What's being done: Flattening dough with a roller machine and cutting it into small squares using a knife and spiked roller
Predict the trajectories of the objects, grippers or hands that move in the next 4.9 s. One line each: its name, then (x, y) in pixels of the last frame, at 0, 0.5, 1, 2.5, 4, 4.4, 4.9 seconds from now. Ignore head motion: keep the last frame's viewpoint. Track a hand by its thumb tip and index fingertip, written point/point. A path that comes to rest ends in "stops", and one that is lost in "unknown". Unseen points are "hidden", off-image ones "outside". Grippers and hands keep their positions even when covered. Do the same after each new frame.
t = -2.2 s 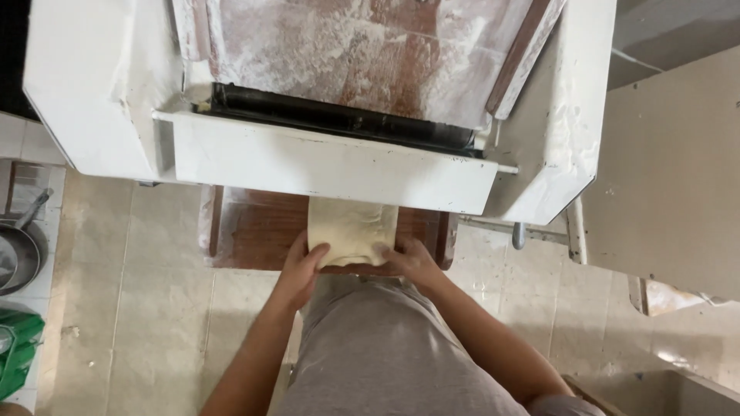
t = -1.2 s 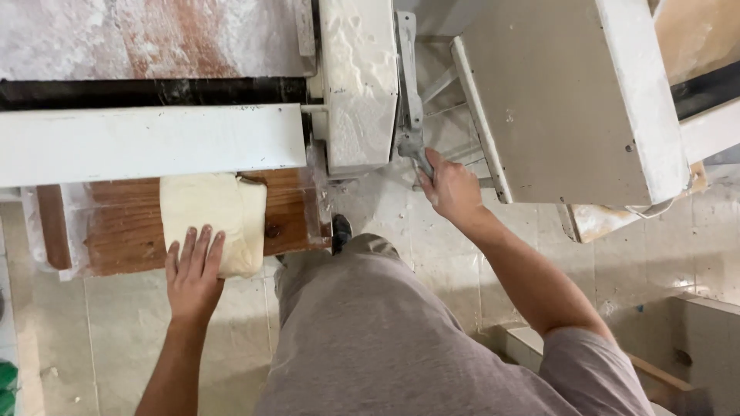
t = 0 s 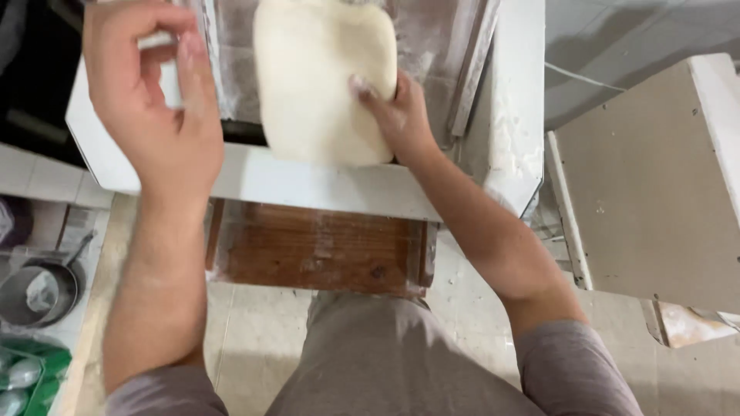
sheet of pale dough: (324, 81) (343, 110) (337, 142) (330, 276) (346, 97) (341, 122) (332, 218)
grey metal adjustment lever: hidden (498, 228) (498, 228) (542, 236) hidden (533, 241) (533, 241)
left hand: (210, 54)/(214, 45) (324, 214)/(313, 205) (326, 201)/(323, 198) (331, 309)/(321, 312) (313, 250)/(313, 230) (324, 193)/(315, 178) (302, 235)/(300, 229)
right hand: (354, 89)/(358, 78) (356, 152)/(366, 113) (323, 213)/(329, 211) (530, 252)/(537, 227) (382, 116)/(397, 85) (360, 220)/(369, 207) (357, 235)/(358, 233)

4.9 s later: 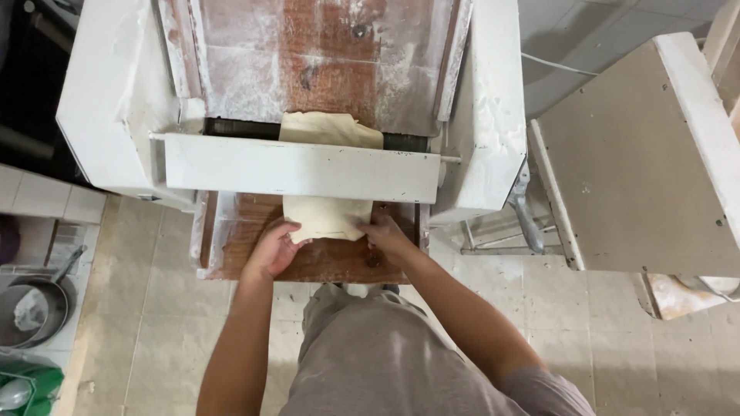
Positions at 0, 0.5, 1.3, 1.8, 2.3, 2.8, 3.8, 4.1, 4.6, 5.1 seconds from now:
sheet of pale dough: (328, 208) (331, 244) (341, 259) (350, 266) (335, 89) (334, 77) (327, 205) (332, 220) (336, 254) (334, 256)
grey metal adjustment lever: (525, 216) (525, 216) (528, 199) (546, 215) hidden hidden (533, 204) stops
left hand: (299, 227)/(297, 222) (302, 278)/(307, 268) (327, 296)/(317, 287) (339, 292)/(325, 277) (326, 259)/(342, 216) (302, 238)/(301, 220) (322, 230)/(316, 214) (326, 263)/(316, 243) (328, 309)/(321, 282) (322, 311)/(314, 280)
right hand: (354, 221)/(355, 221) (359, 286)/(357, 284) (537, 233)/(538, 203) (464, 276)/(469, 246) (378, 63)/(392, 36) (379, 86)/(390, 68) (525, 223)/(554, 204) (517, 222)/(539, 206) (528, 227)/(537, 204) (504, 233)/(511, 212)

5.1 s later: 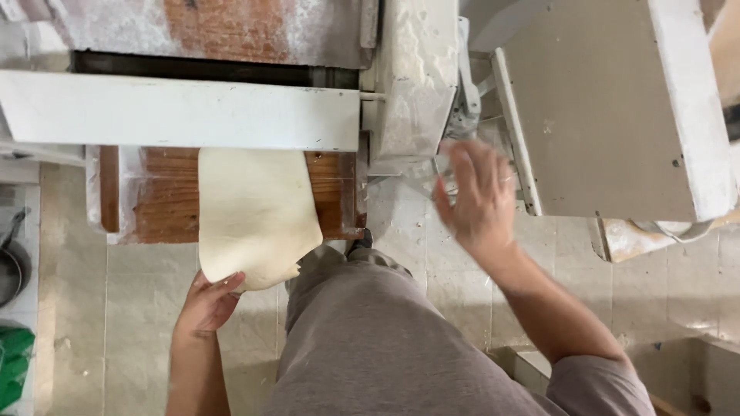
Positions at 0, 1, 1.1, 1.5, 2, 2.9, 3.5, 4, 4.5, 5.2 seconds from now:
sheet of pale dough: (257, 214) outside outside outside (219, 28) (215, 182) (195, 205) outside outside (223, 46)
left hand: (243, 273)/(234, 240) (104, 214)/(135, 171) (153, 210)/(185, 186) (207, 147)/(204, 129) (231, 159)/(231, 146) (205, 181)/(238, 172) (153, 219)/(183, 214) (137, 217)/(162, 211) (177, 155)/(175, 140) (215, 176)/(218, 158)

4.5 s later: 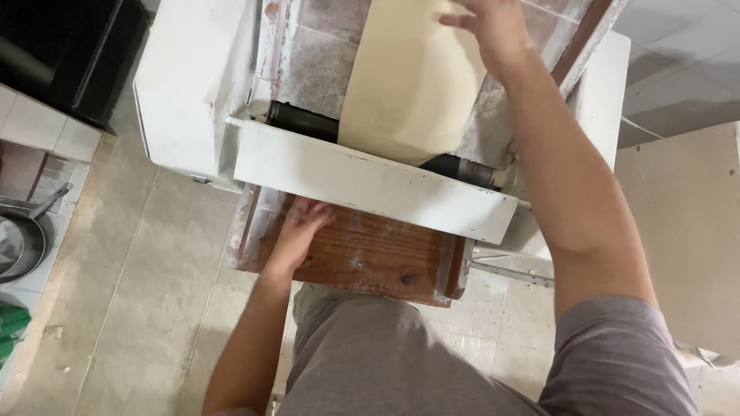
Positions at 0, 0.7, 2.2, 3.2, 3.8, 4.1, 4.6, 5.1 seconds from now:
sheet of pale dough: (410, 75) (386, 128) (407, 128) (411, 74) (386, 148) (366, 232) (369, 309) (409, 379)
left hand: (327, 212)/(313, 193) (341, 231)/(343, 214) (227, 282)/(242, 267) (355, 197)/(347, 173) (329, 251)/(334, 233) (301, 303)/(309, 284) (191, 176)/(206, 171) (390, 161)/(390, 157)
right hand: (446, 4)/outside (338, 288)/(320, 286) (396, 149)/(389, 133) (375, 261)/(365, 253) (385, 250)/(382, 244) (366, 310)/(365, 300) (371, 396)/(365, 378) outside

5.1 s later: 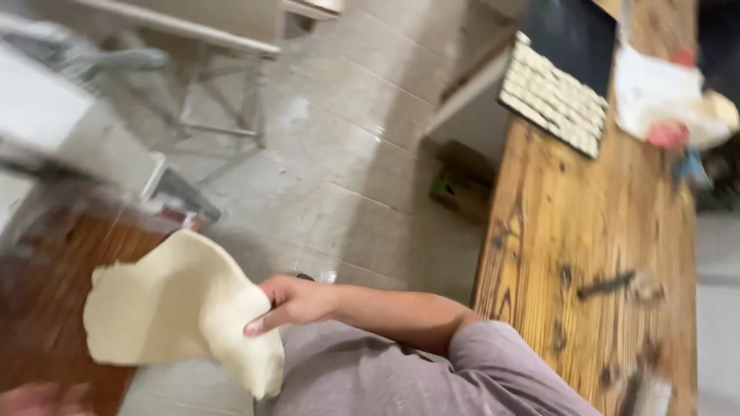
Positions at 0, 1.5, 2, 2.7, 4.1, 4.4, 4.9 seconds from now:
sheet of pale dough: (191, 306) (528, 266) (529, 291) (523, 286) stops
spiked roller with wooden handles: (650, 396) (650, 396) (650, 396) (650, 396) outside (595, 398) (541, 320)
left hand: outside (508, 306)/(495, 293) (503, 358)/(491, 355) (525, 268)/(543, 265) (523, 228)/(530, 222) (558, 263)/(573, 268) (574, 269)/(577, 270)
right hand: (252, 335)/(241, 333) (536, 311)/(549, 321) (549, 348)/(573, 348) (574, 285)/(593, 289) outside outside (517, 386)/(524, 391)

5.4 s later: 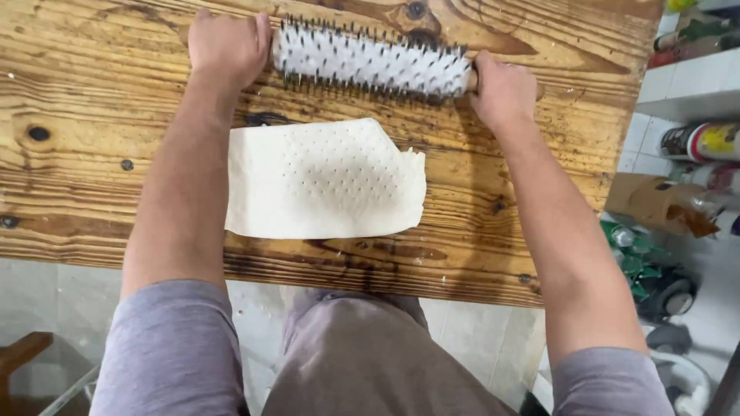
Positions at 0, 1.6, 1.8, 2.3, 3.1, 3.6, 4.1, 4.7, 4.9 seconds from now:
spiked roller with wooden handles: (370, 60) (122, 135) (204, 151) (390, 199) (338, 161) (209, 106) (389, 83) (512, 56) (491, 52)
left hand: (270, 15)/(244, 69) (106, 252)/(61, 254) (167, 283)/(152, 278) (378, 288)/(378, 300) (300, 273)/(289, 265) (148, 229)/(106, 215) (138, 135)/(86, 109) (231, 198)/(204, 175) (218, 195)/(191, 168)

